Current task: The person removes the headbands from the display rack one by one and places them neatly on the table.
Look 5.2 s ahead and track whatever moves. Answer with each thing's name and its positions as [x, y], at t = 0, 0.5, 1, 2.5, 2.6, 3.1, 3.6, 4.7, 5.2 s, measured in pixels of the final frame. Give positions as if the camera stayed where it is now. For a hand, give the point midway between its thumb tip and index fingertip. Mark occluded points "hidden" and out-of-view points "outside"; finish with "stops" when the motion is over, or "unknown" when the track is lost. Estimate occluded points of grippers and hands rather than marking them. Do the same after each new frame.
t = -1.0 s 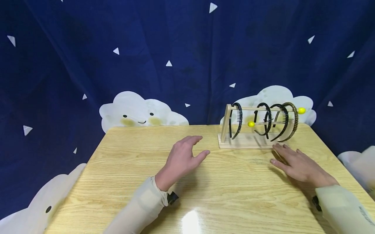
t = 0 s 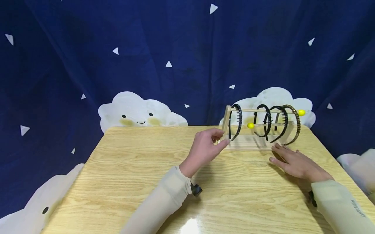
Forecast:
black toothed headband: [236, 122] [236, 122] [236, 122] [237, 118] [237, 117] [238, 112] [238, 107] [239, 98] [240, 94]
left hand: [229, 137] [237, 127] [240, 124] [240, 122] [241, 122] [241, 118] [241, 114] [241, 107] [242, 104]

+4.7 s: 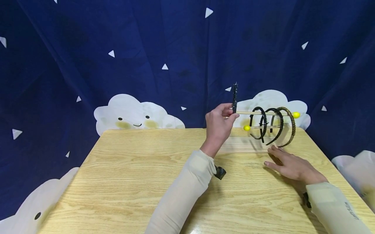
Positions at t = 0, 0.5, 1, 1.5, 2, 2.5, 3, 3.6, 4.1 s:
black toothed headband: [235, 100] [235, 96] [235, 94] [235, 93] [234, 95] [238, 101] [242, 113] [243, 124] [247, 138]
left hand: [237, 109] [238, 107] [238, 105] [237, 105] [234, 106] [234, 111] [233, 120] [232, 129] [234, 140]

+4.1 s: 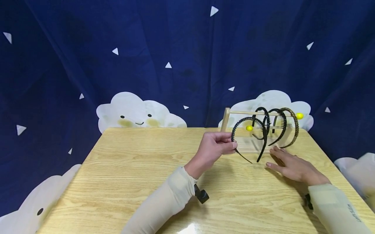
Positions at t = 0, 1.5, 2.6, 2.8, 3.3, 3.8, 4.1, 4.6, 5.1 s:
black toothed headband: [250, 138] [252, 160] [249, 168] [250, 168] [249, 170] stops
left hand: [237, 141] [240, 160] [238, 165] [239, 166] [239, 166] [236, 167] stops

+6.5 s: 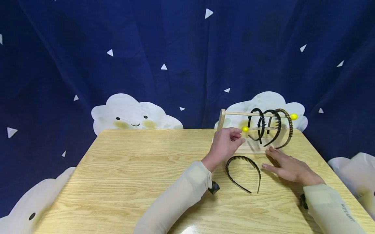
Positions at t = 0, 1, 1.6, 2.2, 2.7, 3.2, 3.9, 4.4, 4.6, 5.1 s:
black toothed headband: [256, 125] [256, 125] [256, 125] [256, 125] [257, 122] [258, 120] [262, 115] [264, 114] [264, 113] [267, 108]
left hand: [245, 136] [260, 129] [264, 130] [267, 129] [266, 128] [266, 126] [271, 123] [272, 121] [272, 119] [274, 115]

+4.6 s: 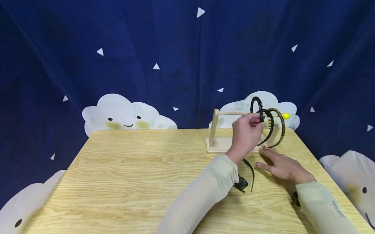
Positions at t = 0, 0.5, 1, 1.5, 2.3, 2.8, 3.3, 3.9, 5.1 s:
black toothed headband: [257, 112] [259, 108] [260, 105] [261, 103] [255, 108] [249, 114] [243, 119] [235, 127] [219, 142]
left hand: [264, 119] [266, 115] [267, 113] [267, 112] [264, 117] [259, 122] [253, 128] [248, 137] [233, 142]

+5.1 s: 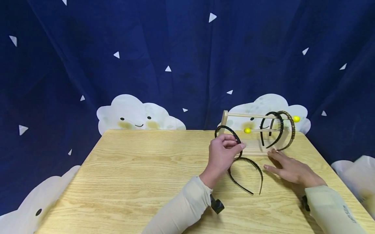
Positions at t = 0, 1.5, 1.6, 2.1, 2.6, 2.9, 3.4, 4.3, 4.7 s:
black toothed headband: [229, 142] [215, 155] [214, 156] [214, 164] [212, 166] [211, 168] stops
left hand: [242, 143] [230, 147] [229, 148] [228, 152] [227, 155] [225, 156] [225, 158] [227, 149] [235, 142]

